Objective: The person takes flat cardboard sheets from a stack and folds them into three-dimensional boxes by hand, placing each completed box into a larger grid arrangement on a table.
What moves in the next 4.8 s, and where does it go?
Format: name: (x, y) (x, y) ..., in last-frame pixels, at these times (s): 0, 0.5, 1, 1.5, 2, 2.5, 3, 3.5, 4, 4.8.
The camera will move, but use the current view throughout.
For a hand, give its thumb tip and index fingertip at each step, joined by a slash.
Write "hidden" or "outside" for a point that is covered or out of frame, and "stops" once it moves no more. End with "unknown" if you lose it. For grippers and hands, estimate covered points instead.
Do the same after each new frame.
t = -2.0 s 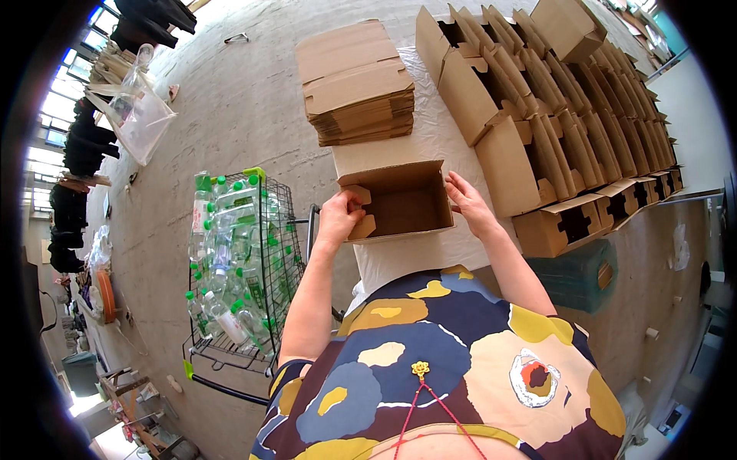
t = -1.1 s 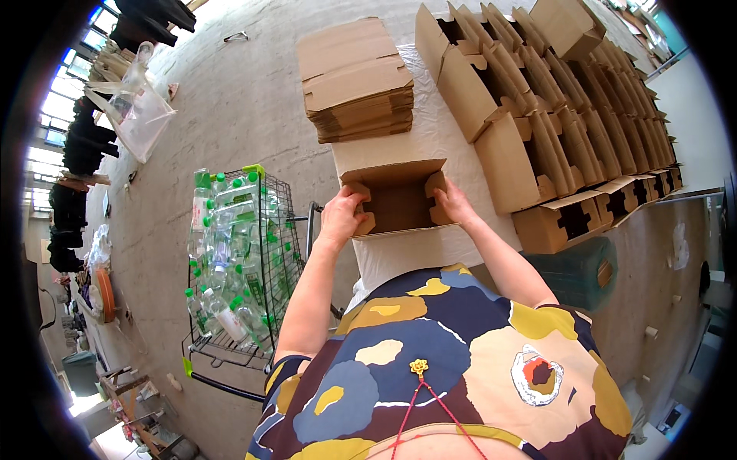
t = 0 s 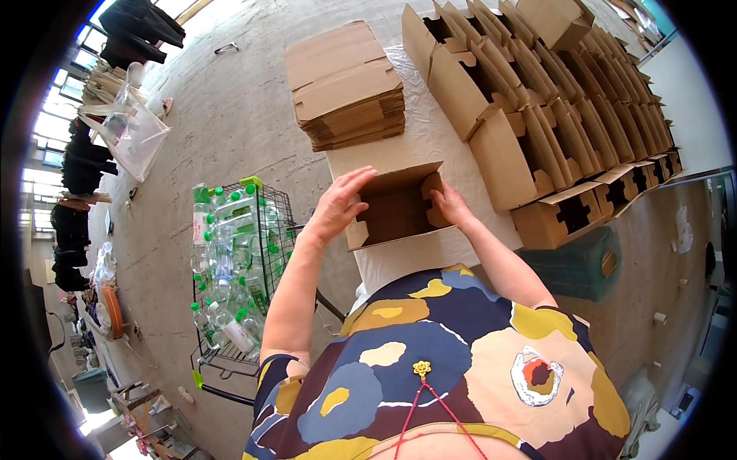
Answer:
left hand: (366, 208)/(371, 168) (357, 207)/(357, 177) (361, 217)/(371, 199) (359, 214)/(365, 189) (358, 209)/(353, 182) (373, 252)/(359, 216) (373, 239)/(363, 215) (368, 225)/(363, 211) (365, 217)/(363, 198) (387, 215)/(373, 184)
right hand: (429, 190)/(432, 178) (428, 191)/(431, 182) (430, 197)/(429, 178) (420, 174)/(421, 161) (422, 175)/(422, 165) (438, 202)/(431, 192) (444, 230)/(434, 212) (430, 214)/(432, 199) (431, 205)/(433, 191) (389, 211)/(387, 181)

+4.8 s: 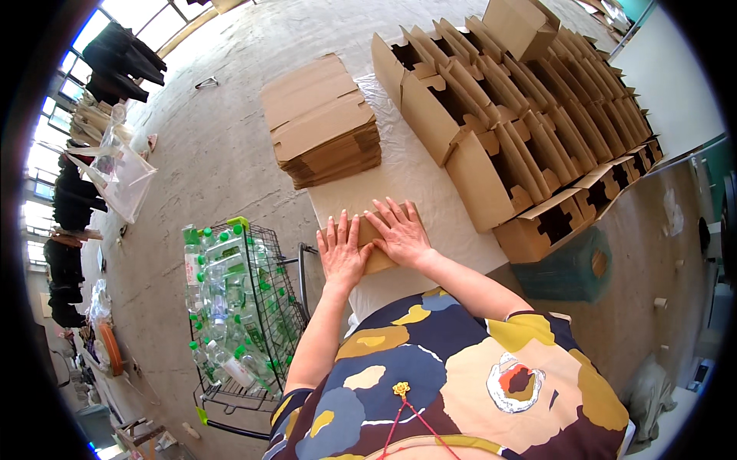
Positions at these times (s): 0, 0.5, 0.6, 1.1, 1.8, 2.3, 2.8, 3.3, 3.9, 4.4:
brown cardboard box: (374, 238) (378, 238) (375, 240) (372, 243) (375, 242) (366, 259) (510, 119) (612, 78) (568, 41) (560, 43)
left hand: (371, 246)/(355, 217) (355, 236)/(333, 215) (352, 235)/(327, 215) (348, 241)/(327, 220) (340, 236)/(318, 219) (300, 265)/(297, 245) (335, 257)/(331, 244) (444, 246)/(440, 237) (440, 272)/(422, 257) (436, 274)/(421, 255)
right hand: (373, 243)/(368, 213) (398, 221)/(399, 193) (393, 224)/(393, 195) (386, 234)/(384, 206) (391, 237)/(383, 204) (394, 253)/(392, 216) (545, 150)/(561, 119) (626, 91)/(638, 98) (581, 42)/(594, 52) (580, 49)/(586, 47)

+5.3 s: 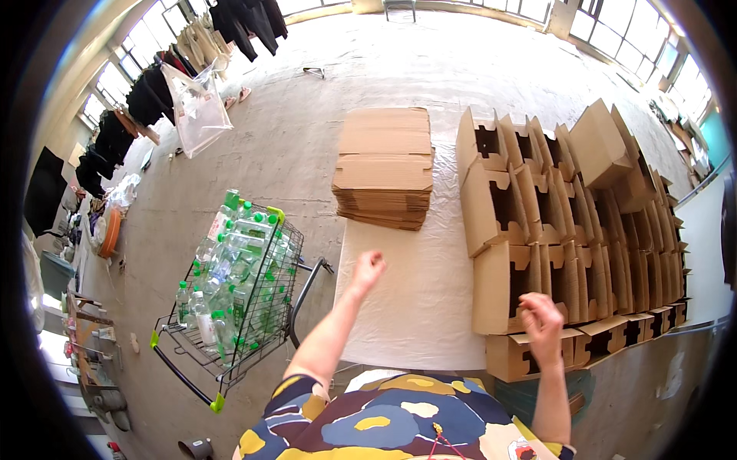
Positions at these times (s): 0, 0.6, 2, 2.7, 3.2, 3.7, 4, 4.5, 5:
brown cardboard box: (383, 151) (387, 152) (397, 236) (422, 289) (431, 296) (434, 291) (432, 293) (421, 292) (419, 296)
left hand: (386, 263)/(381, 253) (350, 197)/(338, 176) (367, 309)/(368, 302) (408, 319)/(407, 286) (426, 310)/(432, 282) (429, 299)/(436, 266) (429, 300)/(436, 265) (406, 299)/(412, 260) (412, 308)/(420, 269)
right hand: (526, 311)/(525, 299) (450, 360)/(452, 350) (417, 317)/(424, 297) (413, 293)/(435, 276) (431, 295)/(439, 285) (434, 292)/(455, 268) (436, 299)/(455, 267) (435, 297)/(445, 276) (429, 296)/(435, 275)

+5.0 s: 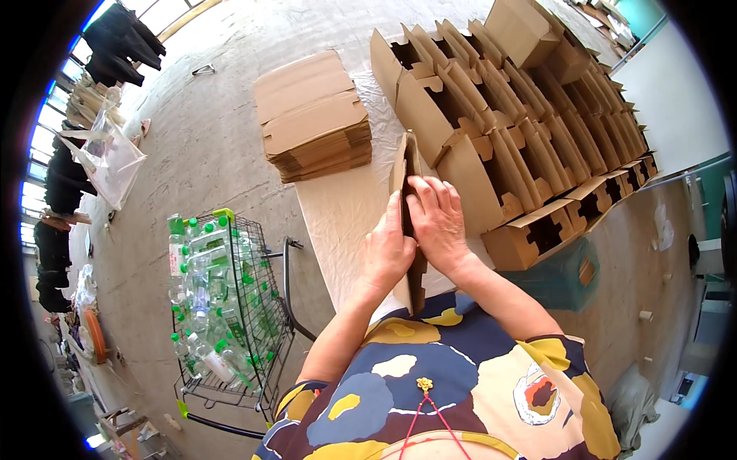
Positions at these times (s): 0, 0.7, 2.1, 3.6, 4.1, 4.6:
brown cardboard box: (408, 219) (416, 229) (392, 239) (373, 222) (376, 218) (348, 180)
left hand: (405, 235)/(395, 193) (432, 255)/(432, 207) (416, 261)/(430, 231) (293, 188)/(289, 176) (330, 228)/(311, 206) (361, 262)/(369, 225)
right hand: (416, 216)/(413, 192) (429, 210)/(418, 184) (375, 205)/(374, 184) (372, 208)/(363, 206) (433, 213)/(422, 213) (439, 216)/(437, 203)

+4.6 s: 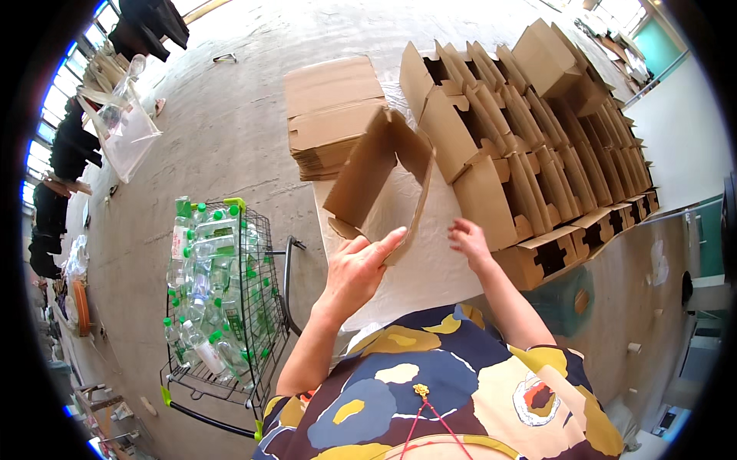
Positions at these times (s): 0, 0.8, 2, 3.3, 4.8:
brown cardboard box: (381, 184) (388, 220) (408, 221) (405, 228) (408, 211)
left hand: (382, 266)/(398, 230) (354, 268)/(364, 244) (409, 239)/(385, 204) (417, 261)/(412, 225) (430, 271)/(426, 260)
right hand: (453, 231)/(451, 218) (446, 238)/(452, 233) (448, 251)/(450, 250) (417, 242)/(421, 232) (445, 219)/(449, 219)

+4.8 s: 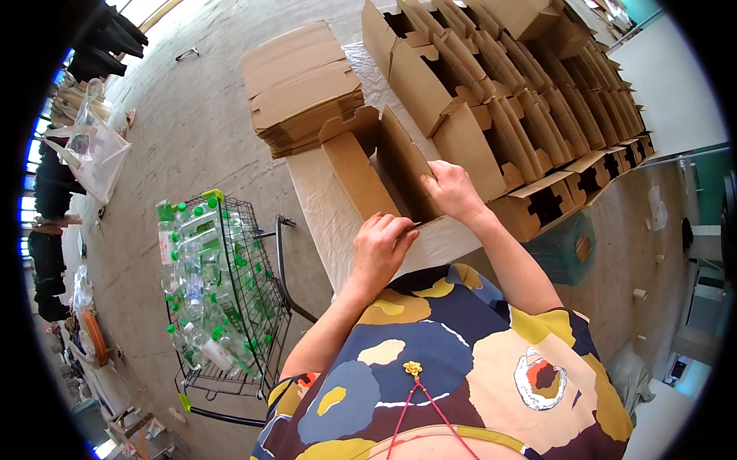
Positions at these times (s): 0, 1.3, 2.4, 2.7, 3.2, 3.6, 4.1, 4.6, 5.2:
brown cardboard box: (382, 172) (379, 164) (385, 163) (378, 177) (378, 178) (380, 177) (376, 175) (367, 194) (365, 193)
left hand: (415, 233)/(408, 222) (369, 198)/(359, 166) (416, 232)/(407, 208) (349, 234)/(353, 223) (364, 209)/(354, 207) (351, 194)/(337, 167) (356, 186)/(330, 159) (339, 184)/(313, 161) (334, 186)/(299, 158)
right hand: (425, 175)/(429, 175) (391, 206)/(406, 194) (411, 114)/(414, 112) (438, 157)/(439, 156) (433, 150)/(440, 167) (433, 152)/(440, 166) (421, 165)/(426, 166) (404, 211)/(415, 206) (403, 209)/(414, 204)

